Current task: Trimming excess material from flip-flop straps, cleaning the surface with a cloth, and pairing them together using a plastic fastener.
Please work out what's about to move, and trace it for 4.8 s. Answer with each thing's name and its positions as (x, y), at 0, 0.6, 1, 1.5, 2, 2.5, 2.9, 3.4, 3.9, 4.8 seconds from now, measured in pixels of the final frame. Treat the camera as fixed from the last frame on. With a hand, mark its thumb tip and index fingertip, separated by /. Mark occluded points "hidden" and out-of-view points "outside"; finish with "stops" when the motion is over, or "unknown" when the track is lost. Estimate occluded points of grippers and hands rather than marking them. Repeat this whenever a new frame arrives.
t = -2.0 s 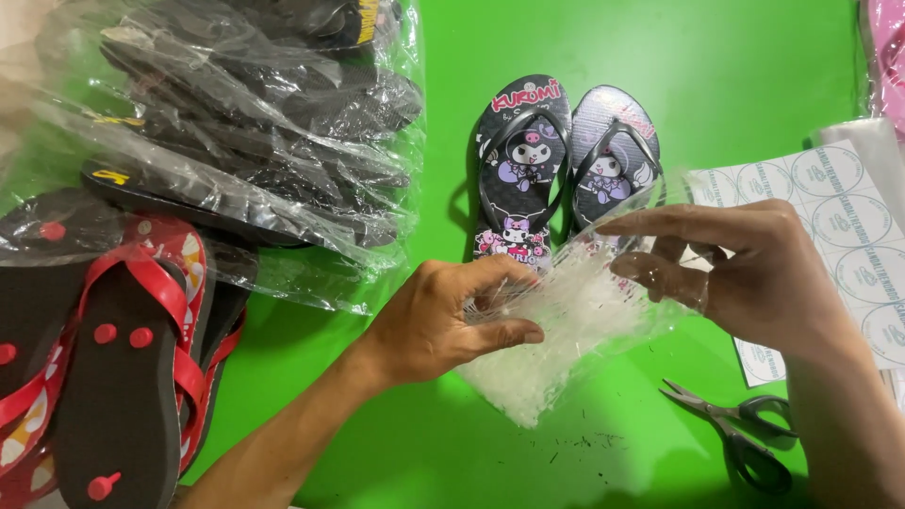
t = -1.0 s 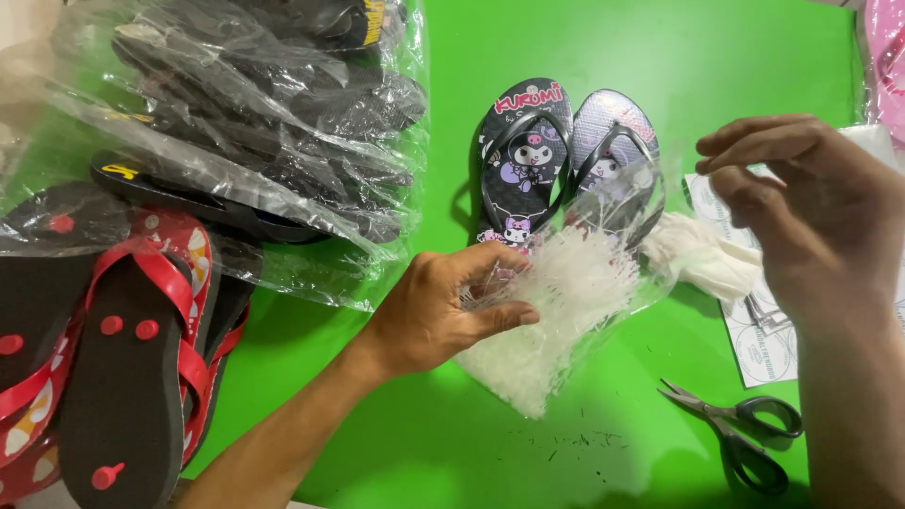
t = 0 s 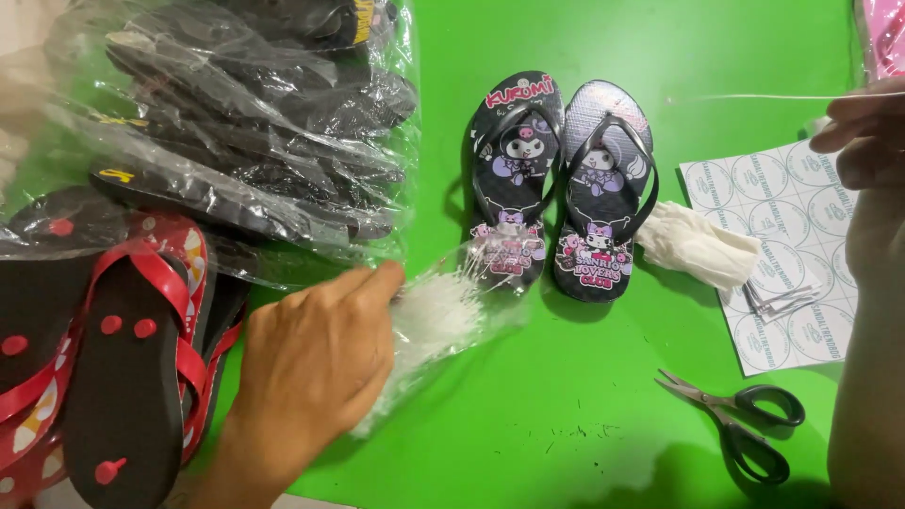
clear bag of white plastic fasteners: (417, 328) (373, 365) stops
thin white plastic loop fastener: (775, 96) (626, 204) (637, 209) (628, 219) (598, 248) (574, 252) (552, 234) (549, 249) hidden hidden
black-handled scissors: (727, 411) (727, 411) (727, 411) (727, 411) (727, 411) (727, 411) (727, 411) (736, 422) (719, 347) (651, 344)
left hand: (363, 307)/(385, 289) (592, 287)/(547, 218) (597, 232)/(611, 196) (571, 212)/(580, 197) (566, 219)/(578, 202) (568, 232)/(578, 214) (565, 229)/(577, 220) (561, 234)/(573, 217) (579, 274)/(591, 275) (561, 284)/(558, 309)
right hand: outside/(864, 109) (732, 186)/(733, 194) (690, 212)/(688, 221) (661, 241)/(654, 239) (641, 276)/(639, 267) (616, 290)/(611, 290) (663, 315)/(663, 277) (765, 471)/(749, 412) (725, 394)/(723, 326) (656, 363)/(654, 327)

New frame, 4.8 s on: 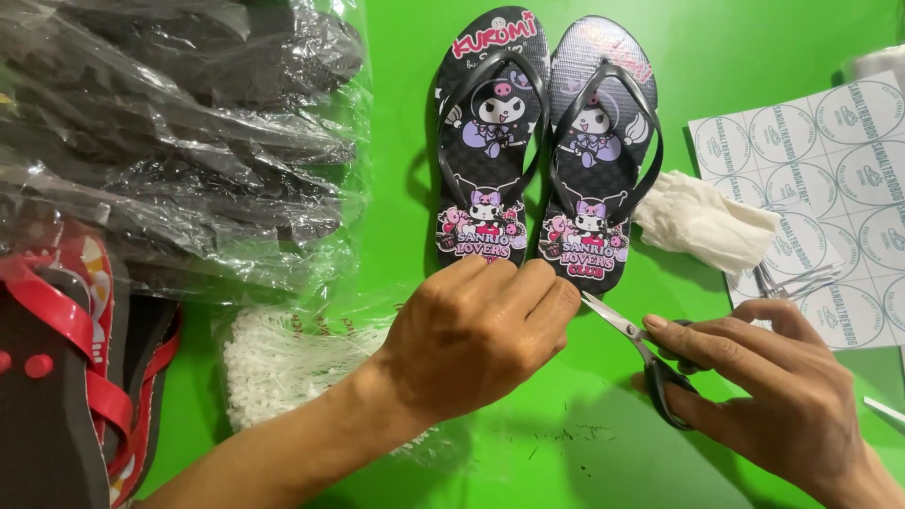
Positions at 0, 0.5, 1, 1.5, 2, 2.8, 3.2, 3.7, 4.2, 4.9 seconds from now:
thin white plastic loop fastener: hidden hidden (567, 293) (570, 293) (571, 297) (573, 315) (566, 325) (550, 339) (556, 335) (561, 329)
black-handled scissors: (648, 353) (647, 356) (649, 354) (648, 356) (651, 362) (652, 374) (647, 378) (639, 388) (647, 382) (648, 377)
left hand: (542, 289)/(538, 321) (555, 287)/(549, 309) (585, 304)/(579, 289) (587, 307)/(581, 290) (585, 312)/(577, 295) (578, 326)/(583, 315) (566, 330)/(570, 322) (552, 350)/(557, 344) (555, 344)/(560, 339) (562, 339)/(565, 335)
right hand: (653, 364)/(652, 327) (645, 372)/(647, 332) (635, 381)/(653, 334) (633, 372)/(653, 333) (638, 375)/(654, 335) (640, 387)/(653, 344) (640, 387)/(645, 348) (642, 395)/(638, 359) (645, 391)/(646, 350) (646, 385)/(647, 349)

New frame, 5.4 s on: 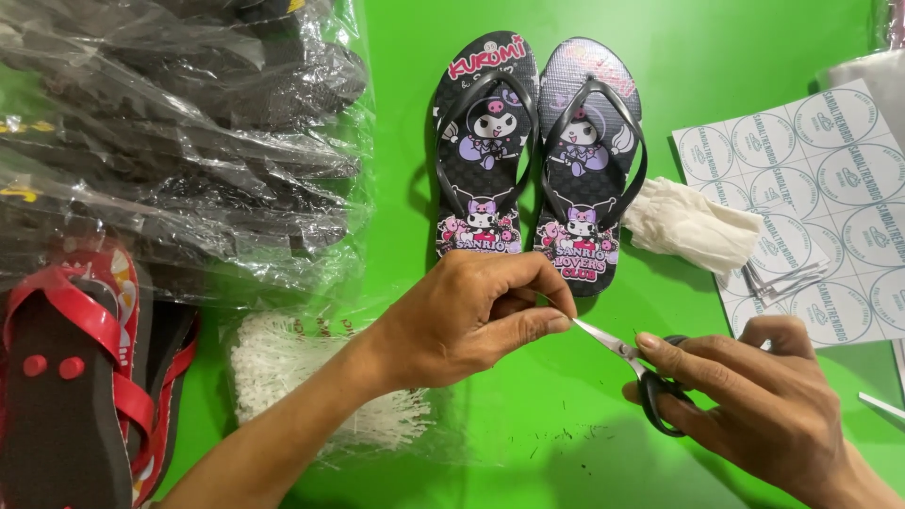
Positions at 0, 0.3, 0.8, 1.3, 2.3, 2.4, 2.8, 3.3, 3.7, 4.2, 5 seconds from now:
right hand: (639, 375)/(645, 340) (631, 385)/(642, 342) (636, 387)/(642, 344) (635, 397)/(646, 349) (636, 379)/(657, 338) (635, 381)/(661, 337) (622, 402)/(647, 341) (629, 398)/(645, 346) (630, 401)/(648, 349) (632, 387)/(649, 342) (632, 388)/(644, 340)

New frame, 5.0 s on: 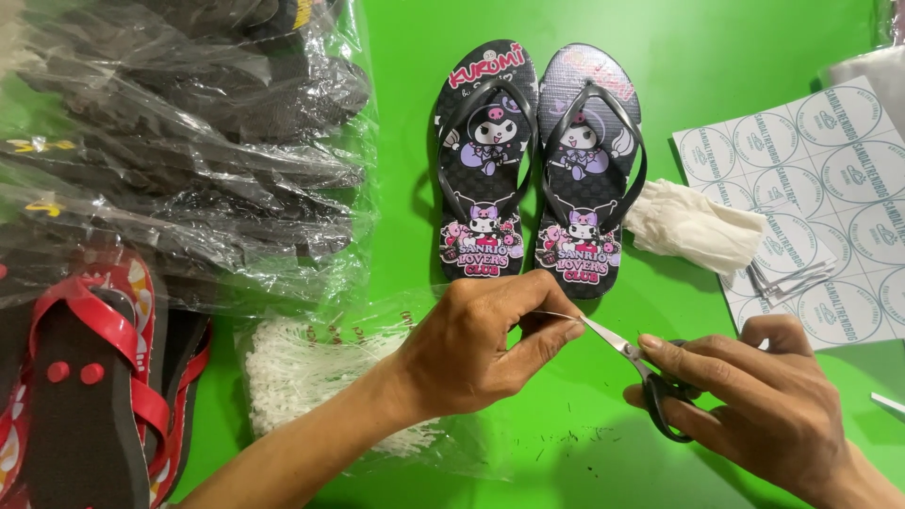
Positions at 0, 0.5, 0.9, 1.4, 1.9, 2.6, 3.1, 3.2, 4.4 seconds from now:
thin white plastic loop fastener: (563, 315) (566, 342) (565, 351) (572, 358) (573, 323) (572, 323) (573, 322) (572, 322) hidden
left hand: (579, 328)/(570, 324) (578, 325)/(571, 323) (582, 323)/(582, 317) (590, 325)/(581, 321) (582, 324)/(580, 317) (585, 328)/(581, 321) (585, 326)/(582, 321) (585, 327)/(583, 320) (484, 222)/(521, 256)
right hand: (635, 387)/(645, 340) (622, 396)/(648, 349) (621, 418)/(646, 352) (615, 421)/(642, 361) (622, 406)/(653, 350) (631, 392)/(655, 348) (631, 395)/(654, 347) (633, 397)/(654, 348) (667, 398)/(649, 347)

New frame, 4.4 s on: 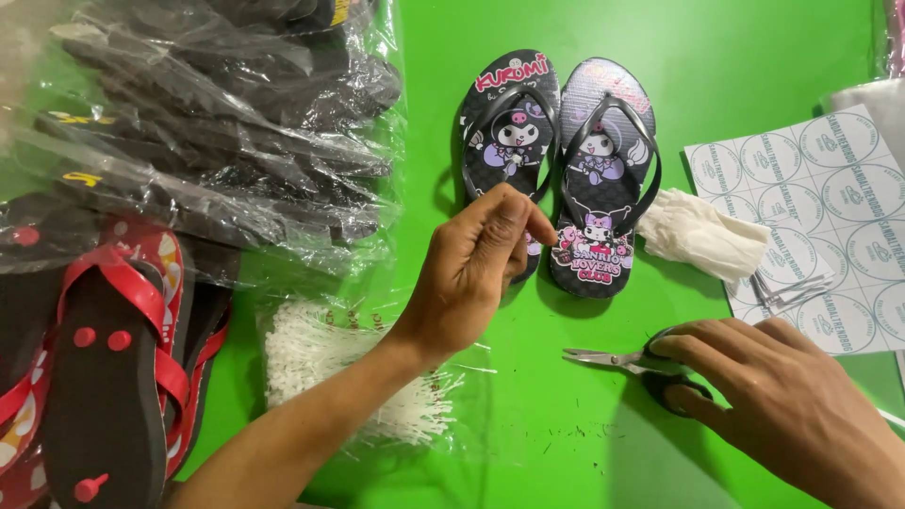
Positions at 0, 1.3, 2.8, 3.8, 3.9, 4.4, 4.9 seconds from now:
thin white plastic loop fastener: hidden (505, 196) (585, 287) (650, 157) (626, 156) (600, 155) (590, 151)
left hand: (519, 212)/(547, 248) (503, 221)/(492, 254) (578, 294)/(537, 290) (504, 178)/(521, 159) (504, 168)/(524, 132) (521, 158)/(527, 135) (567, 149)/(564, 145)
right hand: (671, 399)/(655, 349) (547, 264)/(525, 223) (606, 295)/(600, 282) (651, 171)/(660, 172) (641, 170)/(649, 170) (630, 169)/(628, 158) (622, 148)/(627, 141)

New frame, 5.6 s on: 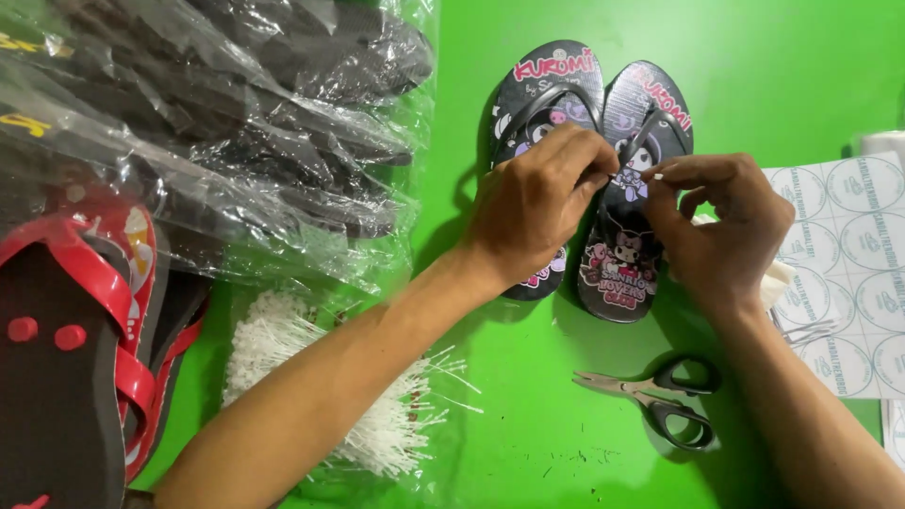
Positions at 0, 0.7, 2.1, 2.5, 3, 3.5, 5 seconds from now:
thin white plastic loop fastener: (636, 178) (617, 191) (623, 195) (622, 196) (620, 198) (618, 200) (610, 210)
black Kuromi print flip-flop: (633, 191) (633, 191) (633, 191) (633, 191) (633, 191) (633, 191) (655, 185)
left hand: (599, 169)/(608, 167) (610, 178)/(618, 173) (608, 195)/(628, 184) (603, 201)/(626, 186) (606, 204)/(622, 184) (605, 204)/(621, 185) (592, 209)/(614, 199)
right hand: (661, 177)/(670, 180) (623, 196)/(627, 197) (632, 195)/(637, 198) (631, 193)/(632, 202) (634, 186)/(626, 210) (640, 186)/(630, 221) (632, 193)/(636, 240)

